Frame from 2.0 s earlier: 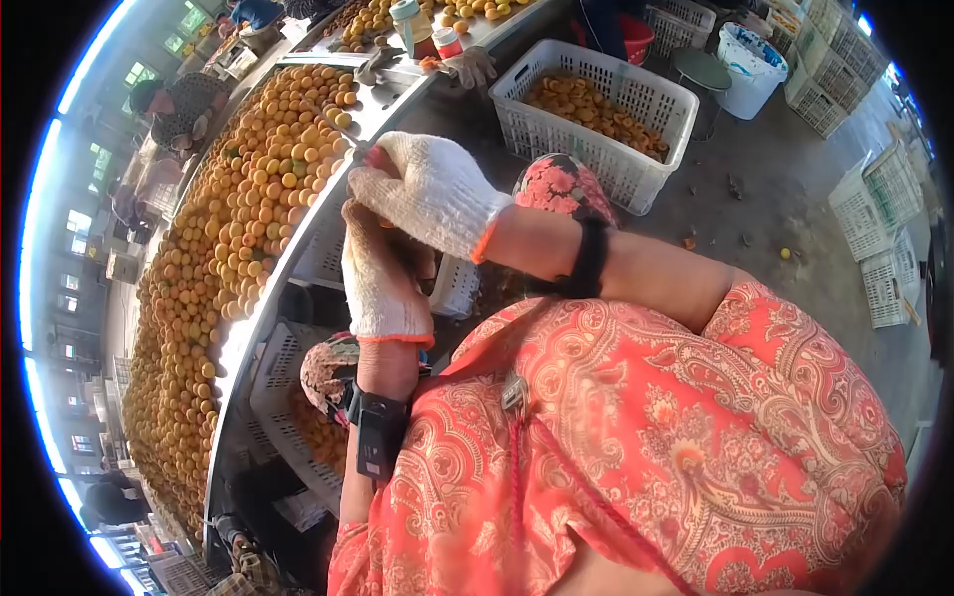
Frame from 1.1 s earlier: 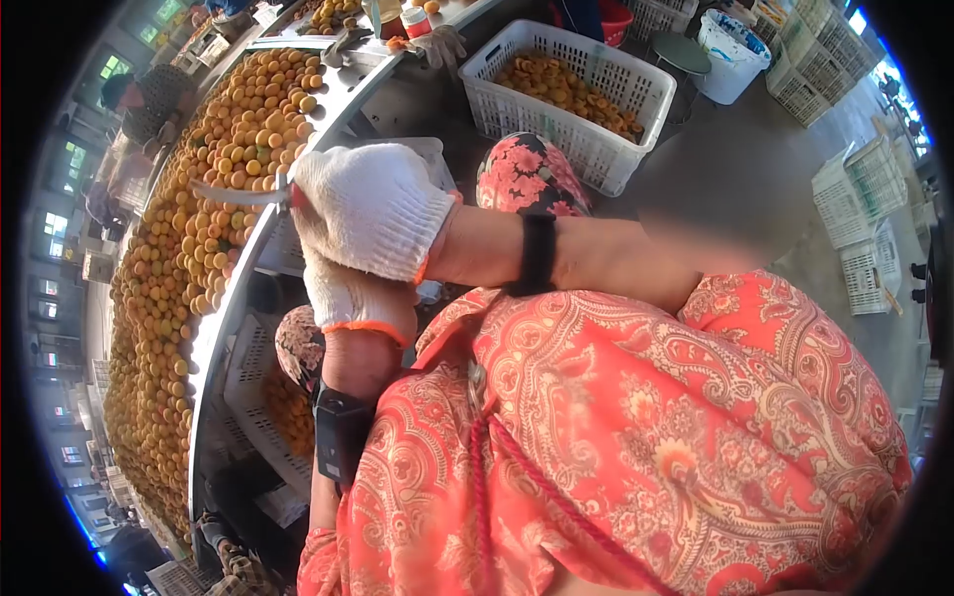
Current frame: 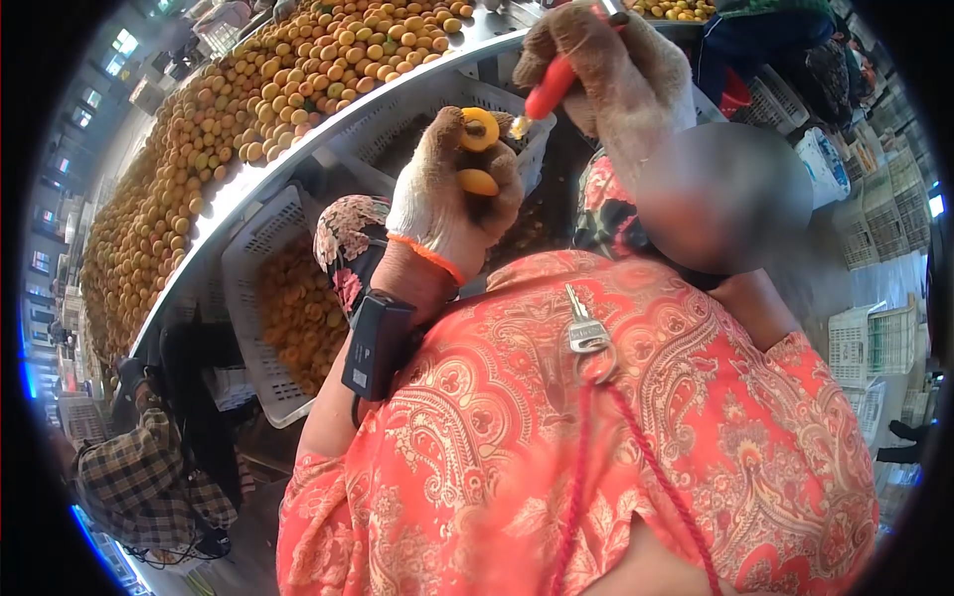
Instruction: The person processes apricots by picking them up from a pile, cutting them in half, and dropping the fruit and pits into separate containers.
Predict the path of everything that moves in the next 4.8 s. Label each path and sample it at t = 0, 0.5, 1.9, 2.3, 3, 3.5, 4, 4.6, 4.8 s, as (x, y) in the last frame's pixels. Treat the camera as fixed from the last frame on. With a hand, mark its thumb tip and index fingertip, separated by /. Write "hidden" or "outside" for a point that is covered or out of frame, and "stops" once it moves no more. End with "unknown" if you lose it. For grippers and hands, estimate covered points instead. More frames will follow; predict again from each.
red-handled paring knife: (574, 57) (610, 59) (609, 62) (636, 20) (631, 25) (634, 33) (624, 38) (668, 33) (648, 36)
halved apricot: (477, 143) (456, 138) (482, 130) (510, 133) (523, 137) (515, 148) (517, 147) (530, 139) (527, 141)
left hand: (441, 111)/(490, 132) (422, 102)/(475, 129) (468, 103)/(498, 123) (512, 121)/(530, 133) (518, 119)/(536, 131) (507, 128)/(517, 132) (517, 137)/(526, 133) (534, 126)/(539, 131) (530, 133)/(539, 129)
right hand: (558, 16)/(537, 32) (529, 45)/(529, 88) (529, 54)/(519, 69) outside/(574, 27) outside/(554, 56) (578, 2)/(565, 55) (555, 8)/(577, 67) outside/(595, 48) outside/(586, 66)

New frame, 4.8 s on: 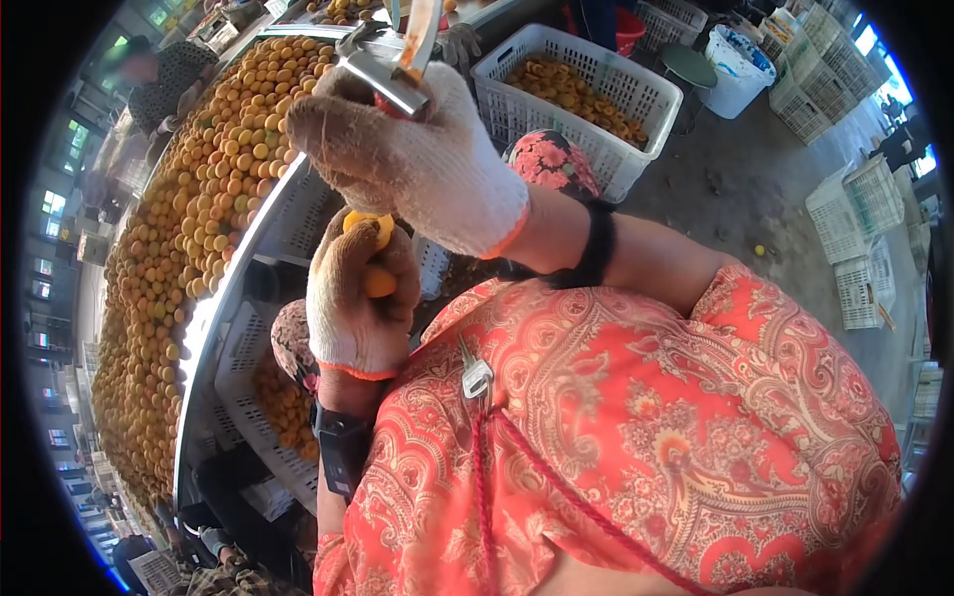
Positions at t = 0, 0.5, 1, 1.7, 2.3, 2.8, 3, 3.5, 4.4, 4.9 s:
red-handled paring knife: (395, 89) (420, 42) (406, 78) (425, 58) (422, 64) (406, 74) (410, 76) (417, 81) (290, 111) (195, 208)
halved apricot: (371, 238) (371, 243) (387, 244) (392, 244) (394, 240) (389, 236) (387, 234) (394, 234) (345, 263) (247, 375)
left hand: (369, 231)/(380, 217) (364, 228)/(381, 220) (388, 229)/(398, 232) (398, 240)/(404, 234) (404, 236)/(398, 223) (413, 243)/(411, 229) (422, 244)/(424, 230) (428, 241)/(435, 238) (365, 271)/(376, 264) (244, 371)/(283, 369)
right hand: (286, 122)/(350, 170) (337, 63)/(369, 115) (326, 96)/(351, 139) (367, 79)/(393, 126) (354, 81)/(377, 121) (343, 91)/(365, 132) (353, 88)/(369, 133) (355, 101)/(380, 137) (277, 143)/(326, 163) (188, 228)/(229, 244)

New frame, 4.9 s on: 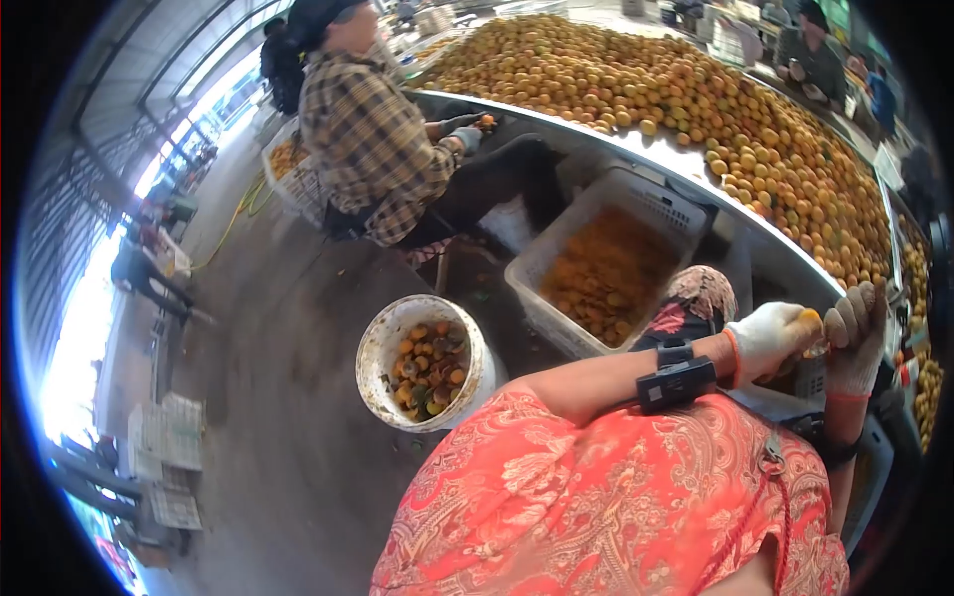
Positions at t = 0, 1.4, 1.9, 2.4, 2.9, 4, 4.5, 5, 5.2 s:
red-handled paring knife: (890, 295) (789, 288) (781, 289) (807, 281) (826, 277) (843, 307) (801, 338) (800, 350) (797, 354)
halved apricot: (808, 320) hidden hidden hidden (792, 291) (819, 312) (804, 307) (789, 327) (794, 336)
left hand: (821, 328)/(807, 352) (780, 272)/(788, 292) (779, 278)/(787, 289) (788, 280)/(793, 281) (804, 307)/(793, 317) (826, 314)/(821, 315) (808, 304)/(805, 303) (794, 325)/(793, 328) (800, 335)/(796, 338)
right hand: (879, 280)/(869, 316) (780, 312)/(775, 280) (777, 313)/(775, 277) (790, 302)/(783, 275) (811, 280)/(798, 285) (833, 306)/(834, 307) (791, 337)/(790, 336) (787, 356)/(786, 351) (785, 356)/(784, 358)

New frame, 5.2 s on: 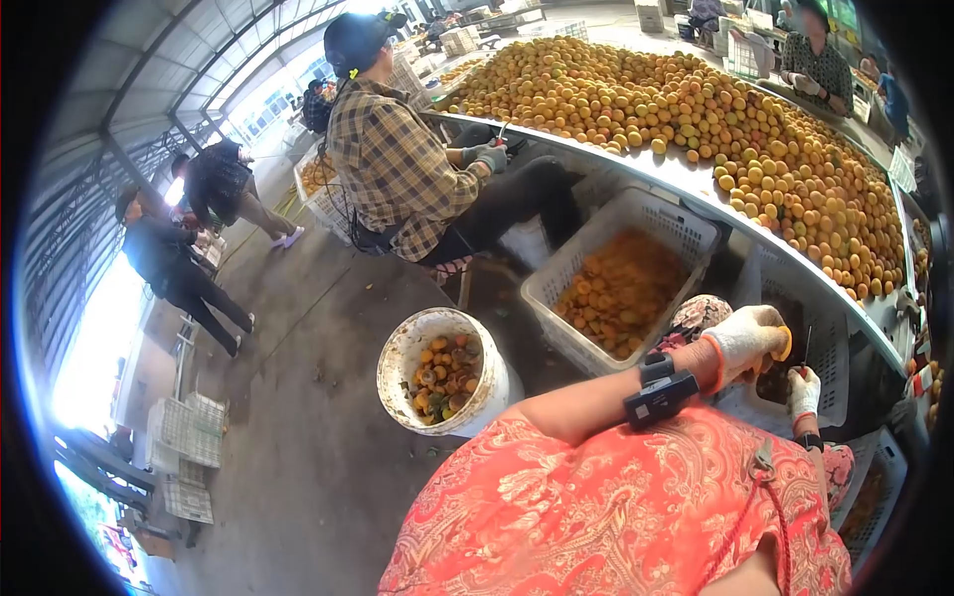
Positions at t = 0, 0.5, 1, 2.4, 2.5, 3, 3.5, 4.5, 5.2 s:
red-handled paring knife: (803, 367) (798, 368) (797, 375) (791, 371) (790, 369) (789, 369) (815, 368) (904, 360) (901, 384)
halved apricot: (781, 343) (789, 350) (787, 351) (783, 351) (783, 348) (793, 340) (791, 343) (825, 330) (825, 347)
left hand: (786, 341)/(785, 344) (793, 349)/(790, 351) (789, 349)/(789, 352) (782, 358)/(784, 352) (783, 354)/(785, 346) (791, 351)/(799, 337) (791, 356)/(802, 328) (830, 335)/(836, 316) (829, 362)/(835, 348)
right hand: (792, 369)/(791, 371) (789, 372)/(789, 376) (785, 380)/(786, 383) (780, 375)/(781, 379) (781, 371)/(782, 376) (780, 374)/(781, 380) (776, 370)/(772, 368) (910, 347)/(893, 350) (890, 344)/(875, 349)

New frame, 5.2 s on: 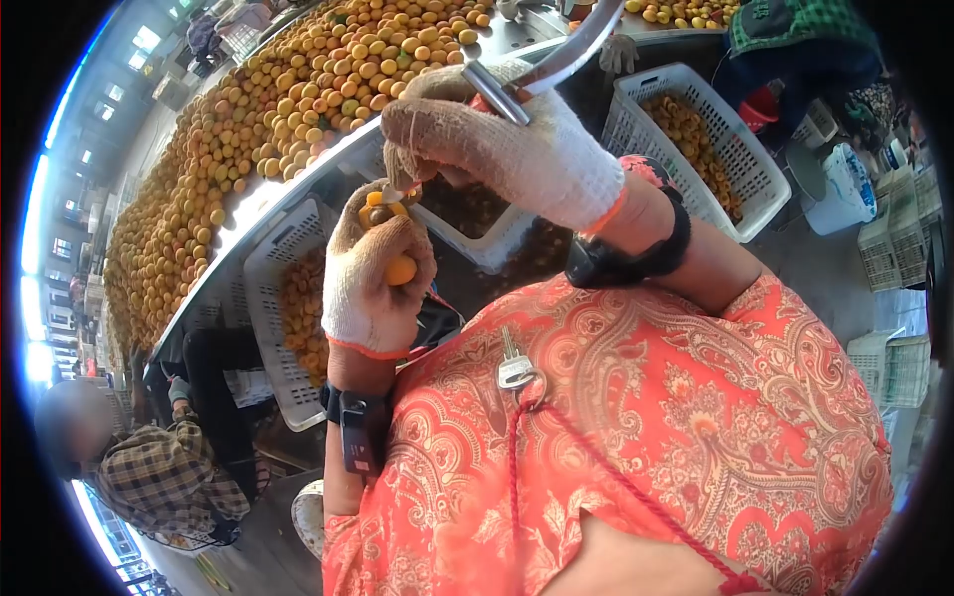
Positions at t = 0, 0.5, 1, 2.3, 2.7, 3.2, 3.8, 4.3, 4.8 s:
red-handled paring knife: (499, 98) (478, 98) (402, 139) (361, 103) (382, 130) (389, 186) (481, 160) (490, 175) (493, 192)
halved apricot: (385, 218) (392, 220) (381, 216) (337, 256) (383, 230) (406, 254) (364, 280) (379, 284) (372, 297)
left hand: (402, 222)/(404, 189) (416, 221)/(416, 202) (394, 211)/(398, 205) (349, 242)/(357, 239) (352, 198)/(382, 203) (372, 206)/(412, 221) (355, 262)/(357, 258) (361, 258)/(366, 254) (353, 266)/(357, 259)
right hand: (383, 127)/(397, 149) (357, 126)/(390, 156) (324, 167)/(379, 194) (326, 105)/(373, 146) (359, 166)/(340, 155) (398, 220)/(358, 214) (476, 171)/(469, 156) (485, 191)/(496, 192) (497, 208)/(499, 207)

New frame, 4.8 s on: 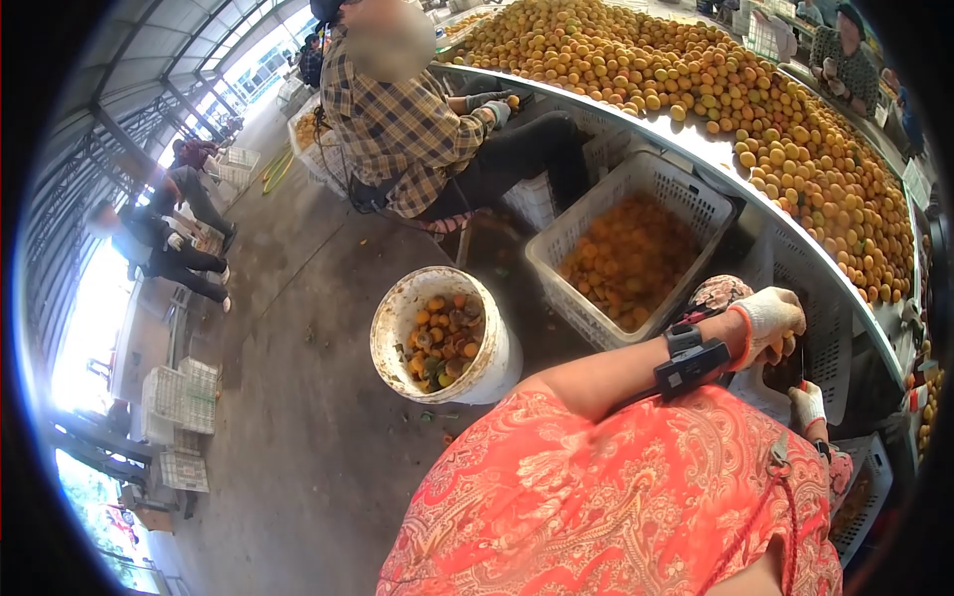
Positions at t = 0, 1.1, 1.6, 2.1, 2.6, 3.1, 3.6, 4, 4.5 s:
red-handled paring knife: (802, 381) (799, 379) (797, 383) (828, 363) (844, 381) (847, 383) (871, 312) (859, 311) (869, 331)
halved apricot: (780, 347) (766, 302) (719, 251) hidden hidden hidden hidden hidden hidden
whole yellow apricot: hidden hidden hidden hidden hidden (776, 144) (857, 233) (871, 266) (891, 291)
left hand: (804, 328)/(802, 325) (775, 287)/(779, 279) (733, 257)/(732, 238) (690, 132)/(687, 123) (781, 165)/(786, 152) (780, 164)/(778, 147) (855, 236)/(860, 219) (875, 274)/(876, 249) (894, 301)/(895, 271)
right hand: (790, 390)/(792, 392) (789, 390)/(791, 390) (788, 392)/(791, 396) (819, 376)/(821, 376) (840, 388)/(841, 390) (843, 390)/(844, 393) (869, 320)/(863, 326) (854, 316)/(854, 326) (863, 334)/(867, 343)

